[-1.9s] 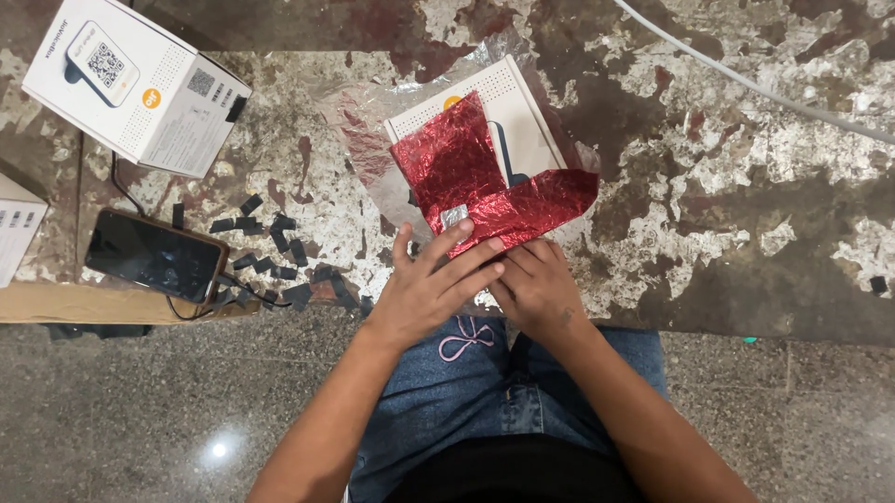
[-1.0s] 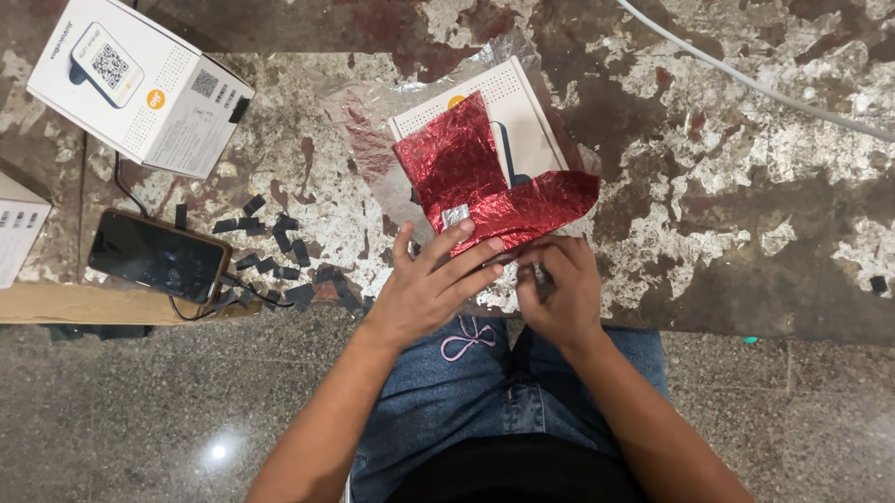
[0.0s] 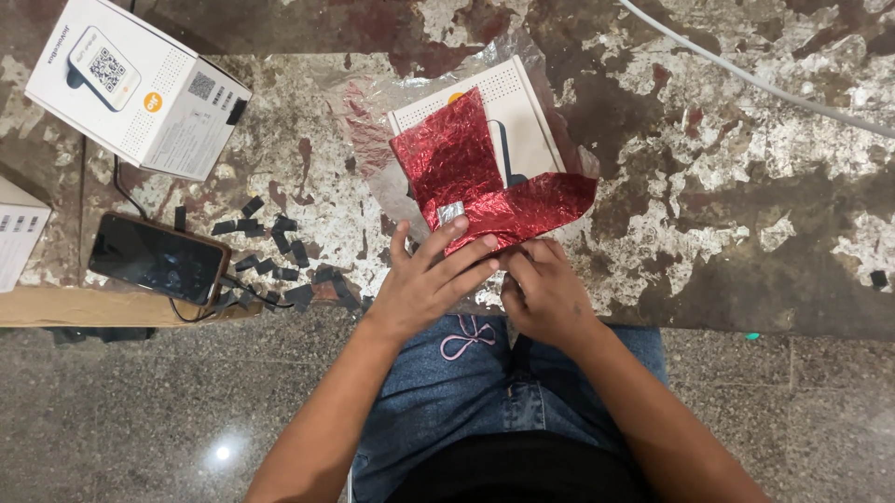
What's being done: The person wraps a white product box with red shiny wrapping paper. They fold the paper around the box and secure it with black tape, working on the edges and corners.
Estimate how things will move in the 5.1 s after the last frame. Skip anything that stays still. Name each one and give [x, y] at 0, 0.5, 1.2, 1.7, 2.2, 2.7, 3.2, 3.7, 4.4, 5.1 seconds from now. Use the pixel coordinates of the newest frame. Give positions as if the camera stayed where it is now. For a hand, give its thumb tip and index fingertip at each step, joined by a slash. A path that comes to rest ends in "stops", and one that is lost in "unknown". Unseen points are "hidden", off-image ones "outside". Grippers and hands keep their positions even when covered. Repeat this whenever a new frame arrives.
white Jio product box: [484, 140] [482, 141] [485, 138] [484, 137] [483, 137] [479, 140] [473, 156] stops
red shiny wrapping paper: [473, 173] [470, 176] [472, 172] [472, 173] [472, 172] [471, 175] [495, 182] [481, 186] [477, 184] [467, 199]
black tape strip: hidden hidden hidden hidden hidden hidden [300, 294] [426, 298] hidden hidden
left hand: [474, 272]/[499, 258] [475, 269]/[494, 258] [463, 270]/[494, 257] [452, 267]/[495, 260] [452, 265]/[485, 251] [457, 276]/[429, 251] [314, 317]/[298, 294] [441, 303]/[427, 285] [465, 285]/[447, 274] [485, 293]/[447, 276]
right hand: [510, 281]/[505, 265] [508, 285]/[503, 268] [504, 284]/[492, 257] [504, 282]/[493, 251] [507, 282]/[495, 259] [510, 285]/[486, 265] [530, 282]/[511, 270] [513, 278]/[507, 266] [490, 276]/[496, 256] [496, 292]/[496, 271]

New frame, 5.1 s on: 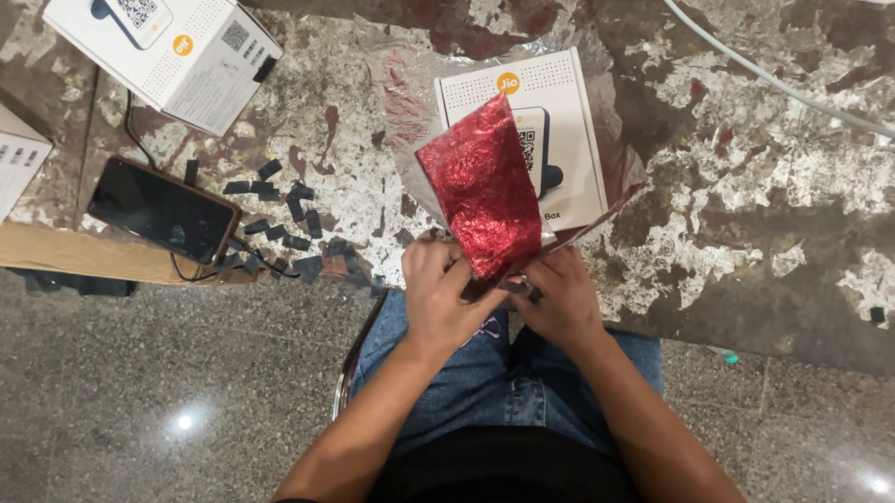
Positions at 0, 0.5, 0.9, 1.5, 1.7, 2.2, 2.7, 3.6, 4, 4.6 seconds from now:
red shiny wrapping paper: [499, 193] [499, 180] [503, 176] [506, 222] [501, 219] [522, 177] [519, 176] [508, 175] [517, 175] [518, 168]
black tape strip: hidden hidden hidden [652, 194] [643, 196] [643, 195] [643, 198] [641, 201] [644, 201] [663, 210]
left hand: [508, 288]/[473, 267] [493, 266]/[476, 262] [493, 267]/[474, 258] [485, 286]/[446, 229] [498, 295]/[446, 235] [493, 279]/[449, 227] [534, 306]/[510, 241] [513, 243]/[497, 218] [514, 295]/[528, 238] [520, 253]/[521, 242]
right hand: [513, 289]/[518, 268] [505, 296]/[503, 278] [556, 290]/[568, 287] [541, 263]/[644, 195] [546, 262]/[636, 198] [509, 247]/[626, 190] [519, 258]/[569, 211] [503, 257]/[535, 229] [559, 236]/[626, 188] [543, 249]/[646, 204]

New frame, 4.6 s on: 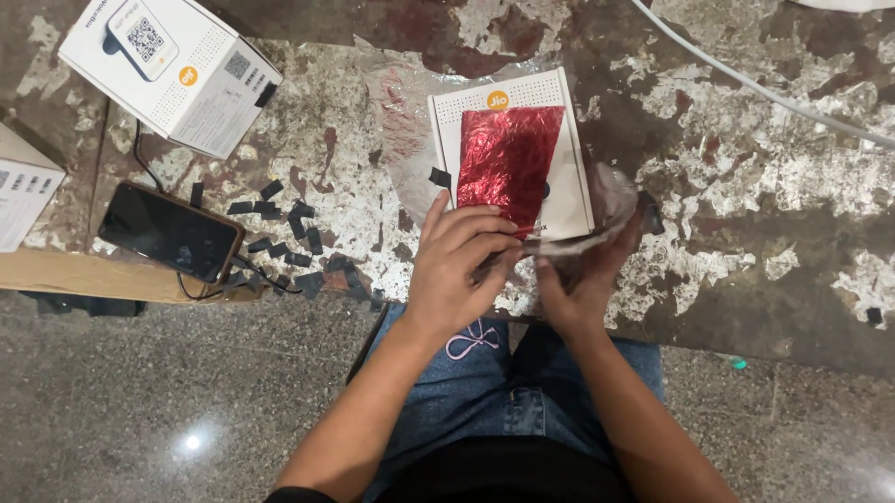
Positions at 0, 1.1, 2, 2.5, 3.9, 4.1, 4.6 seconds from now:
red shiny wrapping paper: [509, 176] [492, 241] [503, 220] [502, 185] [505, 181] [505, 186] [500, 187]
black tape strip: [652, 214] [651, 210] [641, 195] hidden [639, 209] stops
left hand: [513, 258]/[514, 247] [509, 313]/[434, 234] [513, 304]/[449, 221] [512, 291]/[441, 217] [500, 294]/[478, 285] [492, 284]/[479, 283] [482, 269]/[462, 261]
right hand: [537, 255]/[635, 208] [535, 257]/[640, 202] [543, 259]/[609, 204] [530, 257]/[608, 217] [528, 258]/[576, 227] [527, 264]/[538, 246] [527, 253]/[599, 205]

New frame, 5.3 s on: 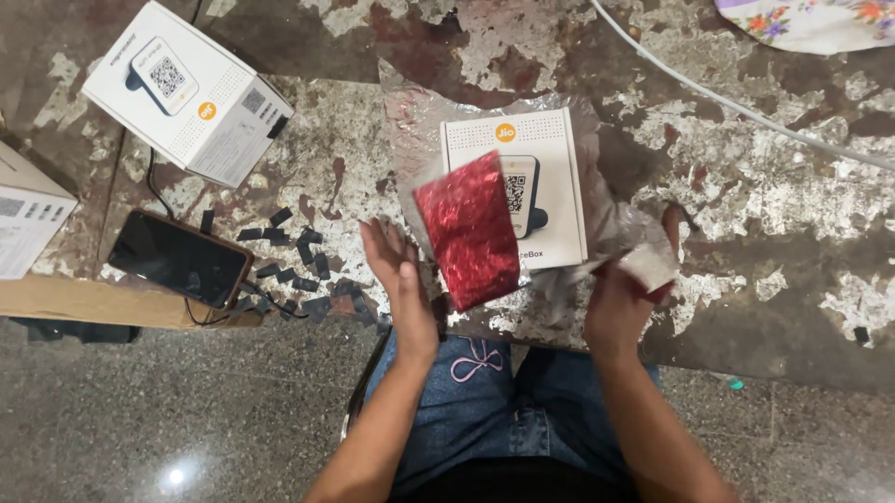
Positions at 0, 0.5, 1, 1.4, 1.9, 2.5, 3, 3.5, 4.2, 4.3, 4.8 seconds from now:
white Jio product box: [513, 190] [513, 190] [516, 186] [534, 195] [542, 197] [533, 202] stops
red shiny wrapping paper: [489, 231] [487, 267] [507, 279] [567, 265] [583, 268] [587, 287] [594, 299] [595, 279] [531, 225] [526, 225] [537, 221]
black tape strip: [687, 219] [646, 214] [601, 209] [656, 160] [706, 230] [677, 291] [646, 284] [660, 225] [633, 171] stops
left hand: [409, 262]/[365, 218] [391, 261]/[386, 222] [458, 268]/[427, 221] [514, 324]/[502, 271] [479, 286]/[458, 246] [554, 333]/[601, 312] [547, 369]/[559, 356] [506, 336]/[506, 324] [554, 374]/[556, 356] [584, 351]/[580, 301] [569, 274]/[542, 201]
right hand: [618, 253]/[665, 215] [852, 283]/outside [527, 279]/[576, 202] [576, 241]/[636, 163] [622, 279]/[692, 229] [617, 330]/[651, 290] [624, 355]/[626, 287] [582, 295]/[611, 256] [562, 255]/[626, 172] [560, 255]/[626, 170] [563, 260]/[616, 179]

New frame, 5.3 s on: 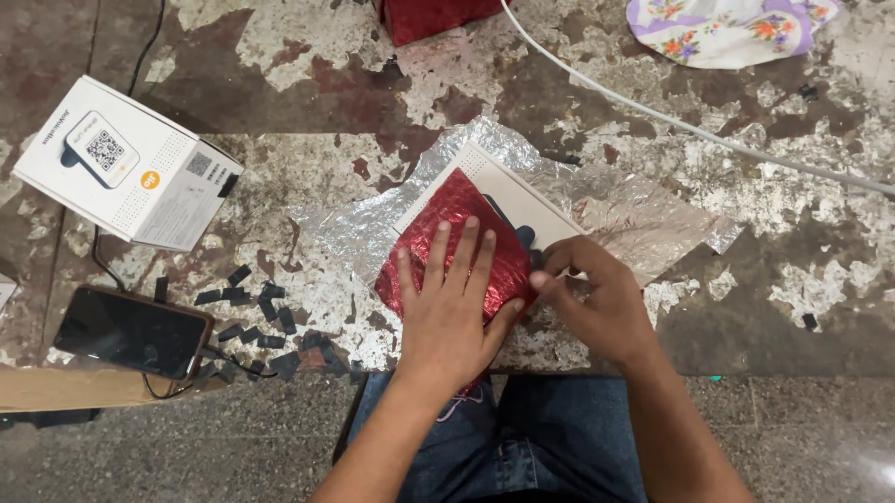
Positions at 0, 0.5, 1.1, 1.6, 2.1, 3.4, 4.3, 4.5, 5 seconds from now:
red shiny wrapping paper: [487, 249] [483, 250] [483, 243] [479, 235] [484, 240] [491, 244] [479, 251] [470, 261] [470, 261]
black tape strip: [537, 261] [531, 262] [523, 256] [519, 252] [524, 255] hidden [530, 257] stops
left hand: [519, 304]/[484, 232] [518, 305]/[486, 232] [518, 306]/[486, 231] [519, 305]/[488, 231] [520, 302]/[512, 240] [522, 297]/[492, 229] [491, 286]/[465, 223] [407, 309]/[378, 259] [283, 363]/[267, 346]
right hand: [538, 279]/[548, 275] [533, 284]/[549, 262] [535, 260]/[547, 221] [524, 259]/[550, 217] [532, 258]/[579, 232] [520, 320]/[515, 252] [573, 333]/[548, 263] [568, 361]/[549, 332] [592, 328]/[561, 326]

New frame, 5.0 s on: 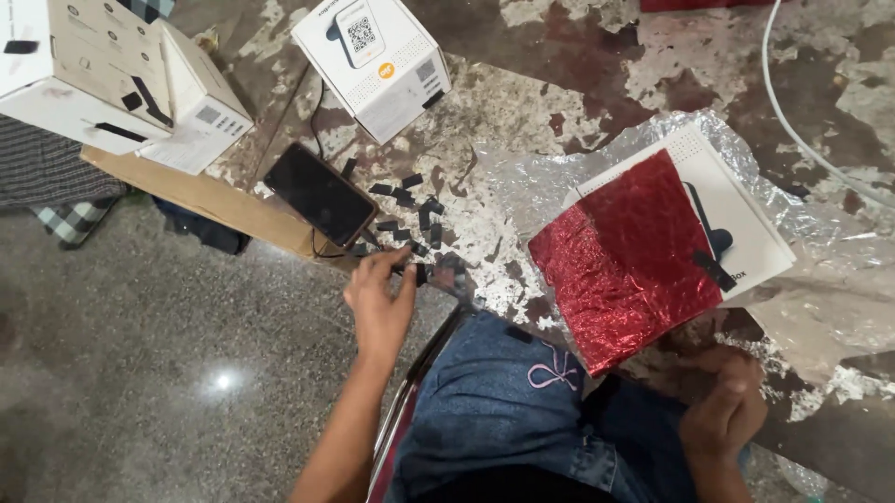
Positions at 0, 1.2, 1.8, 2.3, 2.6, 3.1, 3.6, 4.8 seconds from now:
black tape strip: [407, 265] [610, 344] [859, 400] [846, 322] [813, 293] [811, 278] [712, 310] [691, 297]
left hand: [409, 272]/[402, 252] [584, 355]/[579, 345] [641, 333]/[660, 298] [684, 307]/[709, 248] [686, 312]/[713, 254] [676, 310]/[745, 254] [668, 300]/[734, 239] [660, 297]/[730, 229]
right hand: [739, 376]/[689, 362] [650, 359]/[645, 335] [812, 387]/outside [742, 323]/[866, 327] [716, 304]/[842, 292] [717, 333]/[836, 278] [724, 318]/[725, 301] [718, 282]/[886, 262]

